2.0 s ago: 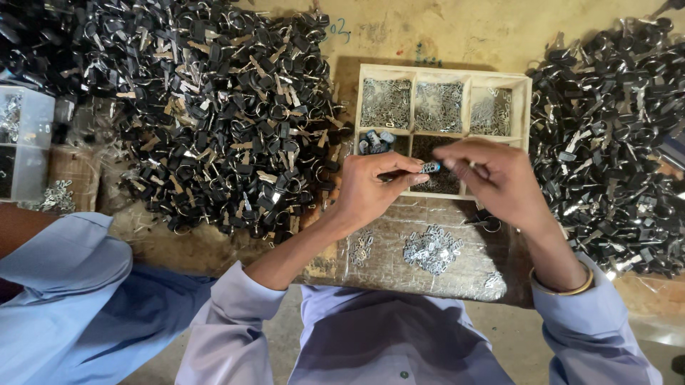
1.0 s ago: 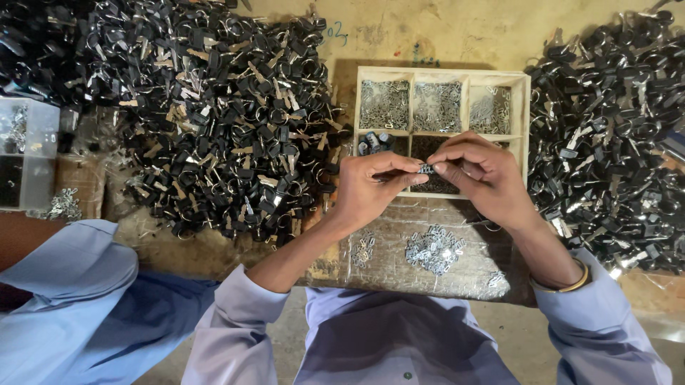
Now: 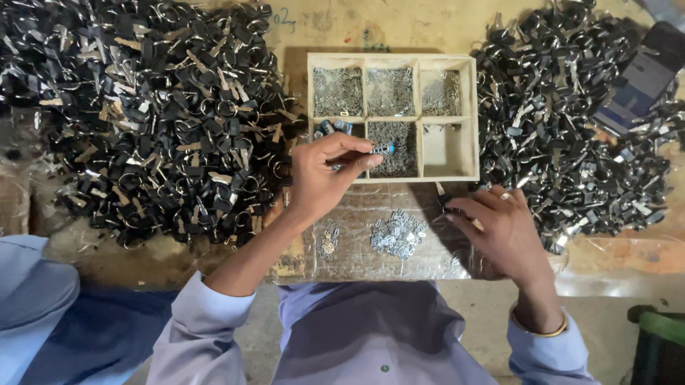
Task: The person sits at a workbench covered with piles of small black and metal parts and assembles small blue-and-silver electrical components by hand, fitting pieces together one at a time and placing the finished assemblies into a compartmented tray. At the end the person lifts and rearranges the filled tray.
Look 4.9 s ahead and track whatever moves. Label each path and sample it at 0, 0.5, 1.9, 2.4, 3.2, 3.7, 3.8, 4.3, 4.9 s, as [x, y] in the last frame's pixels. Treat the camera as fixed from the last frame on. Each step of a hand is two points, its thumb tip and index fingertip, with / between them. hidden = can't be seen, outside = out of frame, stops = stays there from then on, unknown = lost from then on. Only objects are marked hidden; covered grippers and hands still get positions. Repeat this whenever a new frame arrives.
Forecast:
blue-tipped metal lock cylinder: [382, 149] [347, 246] [357, 269] [331, 271] [378, 272] [391, 282] [395, 289] [373, 277] [378, 274]
left hand: [377, 158]/[373, 147] [343, 256]/[335, 247] [355, 280]/[347, 272] [329, 282]/[321, 271] [375, 283]/[368, 271] [385, 296]/[382, 288] [389, 301]/[384, 290] [369, 290]/[363, 278] [374, 285]/[367, 273]
right hand: [453, 219]/[455, 207] [405, 287]/[413, 268] [375, 280]/[367, 266] [366, 282]/[363, 258] [391, 279]/[398, 269] [398, 296]/[399, 286] [418, 295]/[414, 286] [419, 294]/[416, 284] [388, 281]/[408, 260]

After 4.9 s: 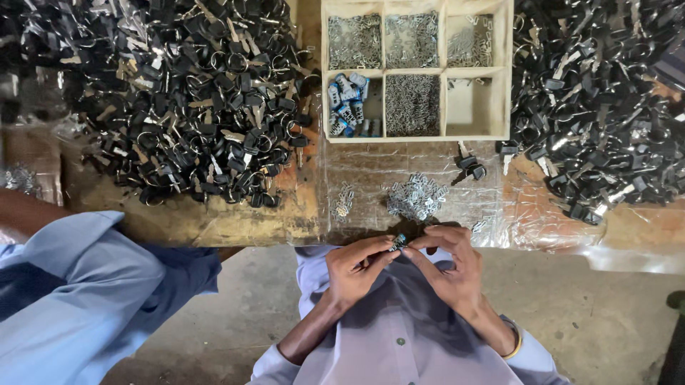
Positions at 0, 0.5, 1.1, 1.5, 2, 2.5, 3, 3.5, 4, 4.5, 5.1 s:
blue-tipped metal lock cylinder: [398, 243] [412, 256] [388, 243] [393, 239] [381, 239] [359, 238] [395, 241] [402, 248] [399, 250] [392, 242] [392, 239]
left hand: [393, 254]/[387, 241] [404, 268]/[401, 258] [383, 255]/[377, 243] [388, 250]/[382, 237] [377, 250]/[370, 242] [356, 249]/[349, 239] [389, 252]/[384, 240] [387, 261]/[391, 252] [390, 258]/[386, 247] [384, 255]/[380, 241] [386, 250]/[382, 238]
right hand: [408, 250]/[430, 229] [436, 264]/[431, 252] [426, 264]/[426, 258] [405, 253]/[411, 244] [397, 242]/[390, 227] [387, 249]/[387, 233] [416, 245]/[413, 238] [408, 263]/[413, 249] [460, 256]/[469, 244] [458, 250]/[469, 240] [438, 248]/[438, 235]

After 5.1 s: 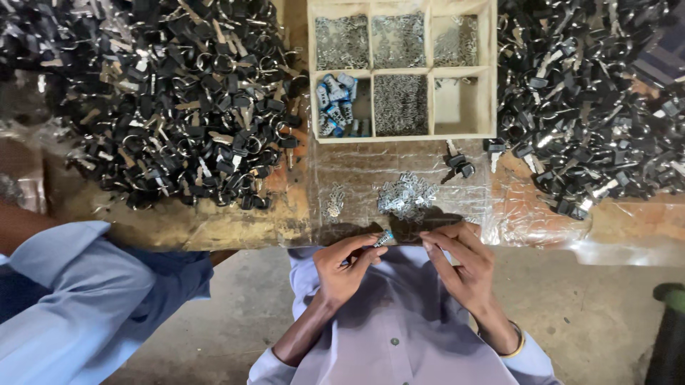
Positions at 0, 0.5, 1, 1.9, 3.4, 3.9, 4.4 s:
blue-tipped metal lock cylinder: [383, 238] [389, 238] [397, 249] [387, 249] hidden hidden hidden
black-headed keys on a ring: [457, 164] [457, 164] [457, 164] [435, 239] hidden hidden hidden
left hand: [378, 249]/[373, 237] [385, 249]/[376, 237] [385, 258]/[385, 251] [378, 248]/[385, 240] unknown
right hand: [429, 245]/[428, 233] [400, 248]/[411, 235] [394, 261]/[401, 243] [428, 249]/[427, 231] [512, 190]/[529, 189] [465, 171]/[479, 162] [441, 144]/[437, 127]

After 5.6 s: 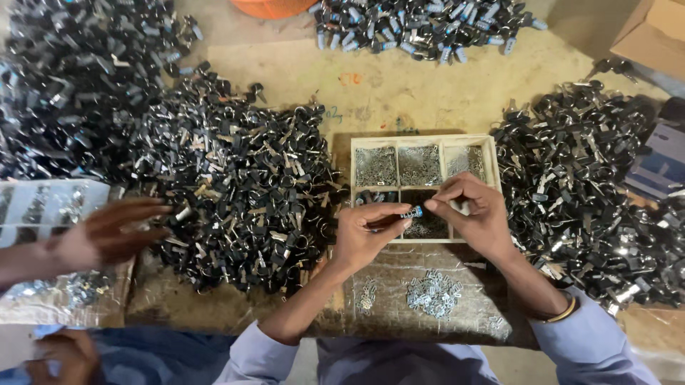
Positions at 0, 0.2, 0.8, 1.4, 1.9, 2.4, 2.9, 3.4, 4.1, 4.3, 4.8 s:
blue-tipped metal lock cylinder: [412, 213] [412, 218] [419, 220] [415, 226] [419, 228] [418, 230] [420, 226] stops
left hand: [406, 223]/[407, 207] [411, 227]/[412, 212] [413, 231]/[412, 218] stops
right hand: [431, 207]/[433, 200] [431, 219]/[424, 216] [437, 219]/[433, 211] [428, 228]/[422, 220] [430, 229]/[421, 223] [429, 232]/[422, 224] [435, 226]/[429, 219] [434, 228]/[425, 219] [433, 228]/[423, 221] [432, 230]/[424, 221] [438, 227]/[427, 217]

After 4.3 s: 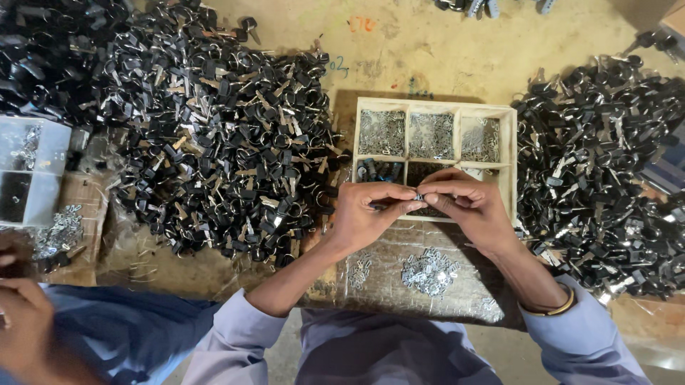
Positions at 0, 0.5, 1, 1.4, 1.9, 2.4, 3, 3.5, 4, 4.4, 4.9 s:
blue-tipped metal lock cylinder: [420, 197] [421, 195] [422, 192] [421, 196] [420, 197] [422, 197] [424, 199] [420, 198] [417, 187] [379, 255] [386, 305]
left hand: [411, 202]/[414, 192] [412, 201]/[413, 190] [413, 201]/[413, 190] [411, 203]/[412, 194] [412, 204]/[412, 195] [411, 205]/[412, 192] [412, 207]/[413, 197] [412, 204]/[411, 194] [408, 196]/[405, 184] [370, 261]/[365, 250] [378, 316]/[378, 299]
right hand: [431, 200]/[422, 190] [437, 197]/[427, 186] [449, 185]/[447, 175] [441, 191]/[440, 179] [434, 199]/[425, 189] [436, 208]/[423, 188] [443, 197]/[442, 190] [432, 200]/[419, 187] [494, 251]/[496, 239] [437, 313]/[447, 295] [435, 330]/[437, 322]

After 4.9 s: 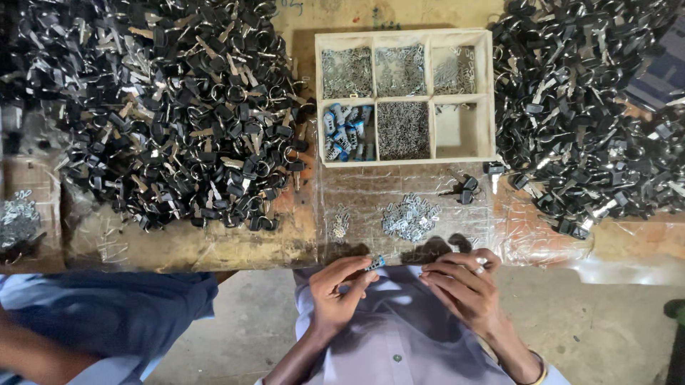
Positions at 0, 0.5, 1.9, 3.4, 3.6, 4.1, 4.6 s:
blue-tipped metal lock cylinder: [375, 263] [378, 254] [358, 256] [378, 253] [382, 251] [357, 255] [387, 260]
left hand: [368, 275]/[367, 259] [374, 265]/[370, 250] [353, 267]/[349, 255] [374, 265]/[369, 251] [374, 268]/[372, 254] [357, 268]/[350, 256] [382, 272]/[378, 257]
right hand: [425, 282]/[426, 274] [394, 263]/[395, 256] [387, 249]/[384, 228] [391, 261]/[386, 244] [392, 267]/[392, 241] [375, 230]/[365, 211] [416, 274]/[416, 268]

